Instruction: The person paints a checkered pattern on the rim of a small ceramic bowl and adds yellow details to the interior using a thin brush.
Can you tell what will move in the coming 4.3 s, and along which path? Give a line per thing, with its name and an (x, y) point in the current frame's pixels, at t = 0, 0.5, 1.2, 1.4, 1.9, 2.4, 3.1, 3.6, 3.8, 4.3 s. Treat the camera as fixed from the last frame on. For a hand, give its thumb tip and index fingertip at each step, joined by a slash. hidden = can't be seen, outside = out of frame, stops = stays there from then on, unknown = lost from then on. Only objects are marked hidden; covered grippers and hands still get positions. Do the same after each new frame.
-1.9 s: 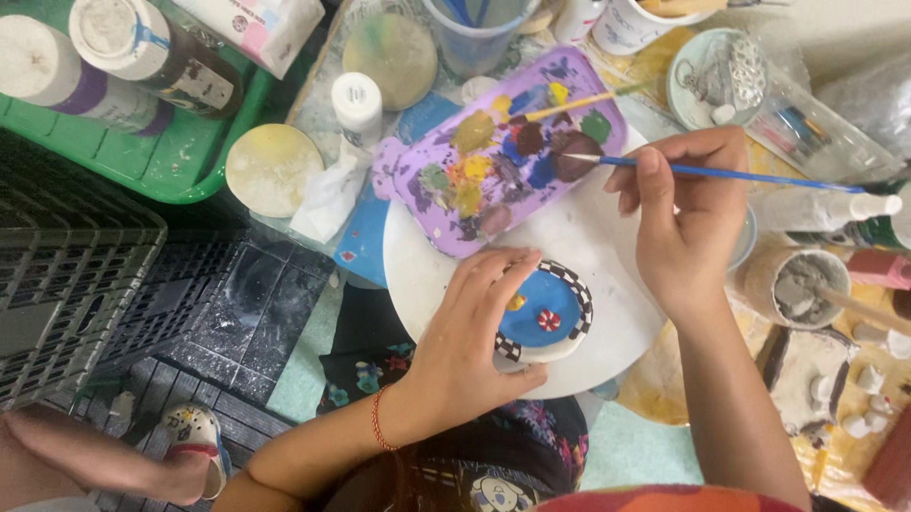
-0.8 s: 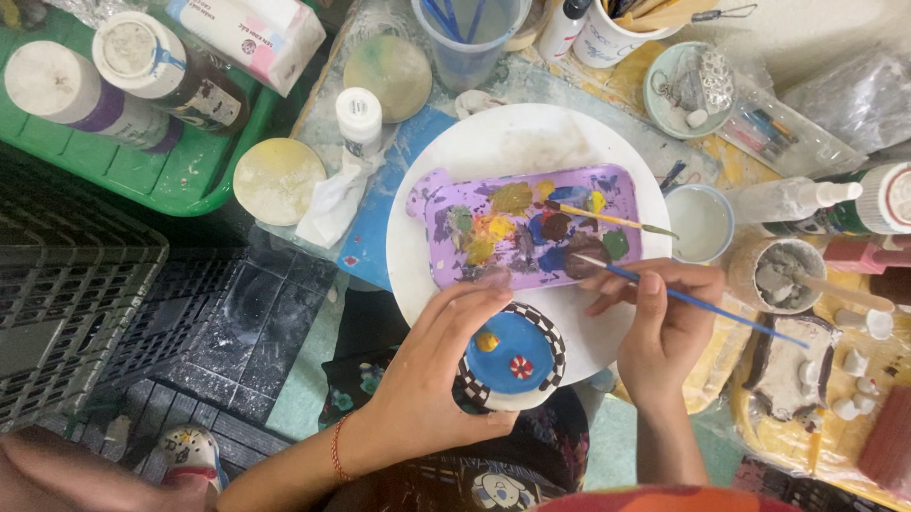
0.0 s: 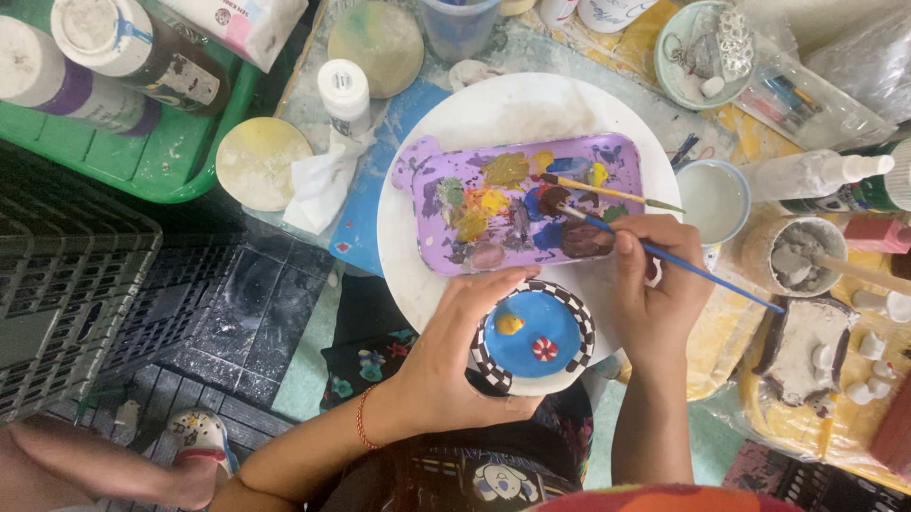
small checkered ceramic bowl with blue interior: (532, 337) (520, 317) (495, 288) (478, 296) (461, 312) (460, 312) (465, 314) stops
thin blue-handled paintbrush: (669, 257) (670, 261) (636, 389) (585, 396) (560, 404) stops
left hand: (535, 396)/(517, 278) (537, 371)/(479, 255) (527, 318)/(473, 298) (518, 323)/(412, 334) (530, 319)/(379, 354) (517, 357)/(426, 295) (505, 357)/(434, 328) (434, 371)/(430, 292) (434, 374)/(434, 286) (428, 343)/(464, 277)
right hand: (624, 230)/(632, 236) (632, 231)/(638, 241) (623, 373)/(639, 352) (564, 375)/(545, 362) (531, 381)/(554, 366) (527, 374)/(569, 378) stops

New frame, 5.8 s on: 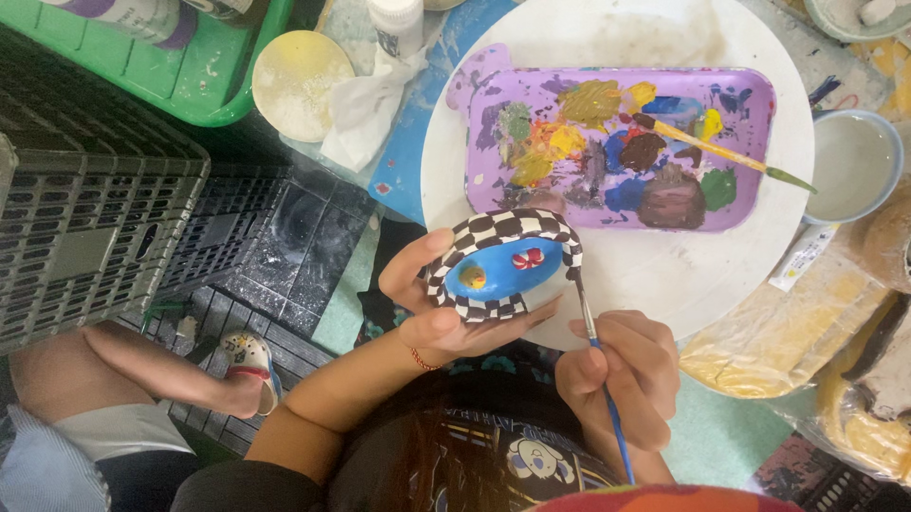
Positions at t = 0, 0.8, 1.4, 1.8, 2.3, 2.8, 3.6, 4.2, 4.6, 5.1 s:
small checkered ceramic bowl with blue interior: (505, 266) (507, 268) (525, 261) (557, 266) (558, 264) (556, 264) (555, 261) (552, 259) (554, 260) (560, 266)
thin blue-handled paintbrush: (604, 378) (603, 377) (729, 361) (694, 405) (692, 404) (691, 405) (694, 404) (696, 404) (708, 399) (679, 400)
left hand: (566, 284)/(445, 292) (555, 324)/(467, 269) (574, 286)/(470, 288) (576, 316)/(547, 287) (577, 307)/(554, 290) (574, 306)/(553, 291) (577, 302)/(551, 285) (577, 304)/(545, 277) (577, 303)/(547, 281) (577, 299)/(552, 299)
right hand: (584, 344)/(628, 362) (588, 340)/(627, 366) (712, 343)/(707, 340) (663, 372)/(745, 351) (652, 357)/(693, 354) (646, 352)/(685, 352) (653, 349)/(691, 349) (659, 354)/(697, 352) (673, 349)/(711, 347) (638, 350)/(685, 353)

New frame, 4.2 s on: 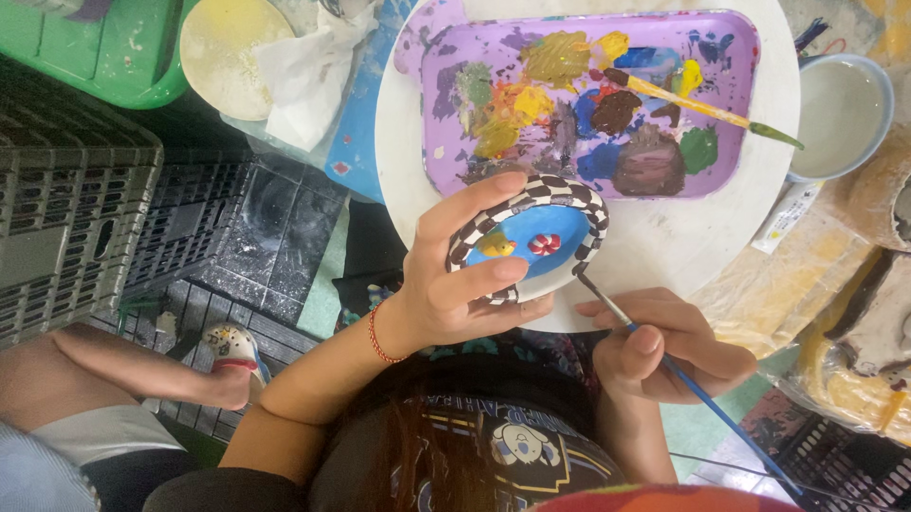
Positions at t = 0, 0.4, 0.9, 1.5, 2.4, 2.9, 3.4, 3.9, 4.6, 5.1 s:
small checkered ceramic bowl with blue interior: (528, 239) (530, 240) (537, 246) (538, 248) (535, 248) (506, 260) (504, 267) (486, 282) (495, 277) (501, 277)
thin blue-handled paintbrush: (686, 381) (698, 376) (668, 379) (667, 376) (725, 387) (729, 372) (651, 434) (620, 421) (604, 409) (604, 407)
left hand: (558, 285)/(520, 261) (559, 283)/(521, 266) (558, 279)/(528, 285) (551, 280)/(530, 288) (562, 304)/(514, 251) (551, 317)/(457, 219) (535, 351)/(452, 173) (551, 352)/(398, 248) (573, 331)/(417, 212) (575, 341)/(428, 210)
right hand: (646, 332)/(685, 326) (661, 327)/(700, 321) (624, 330)/(673, 328) (626, 326)/(673, 328) (708, 355)/(713, 331) (708, 362)/(697, 333) (630, 434)/(665, 399) (577, 420)/(621, 400) (569, 380)/(603, 377) (580, 402)/(589, 388)

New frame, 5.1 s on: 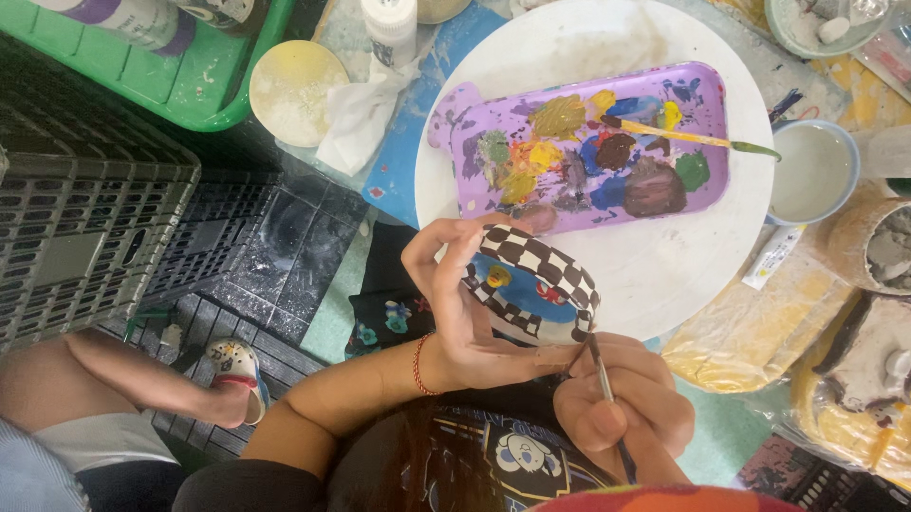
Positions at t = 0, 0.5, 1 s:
right hand: (593, 398)/(598, 392) (598, 404)/(602, 392) (591, 383)/(613, 380)

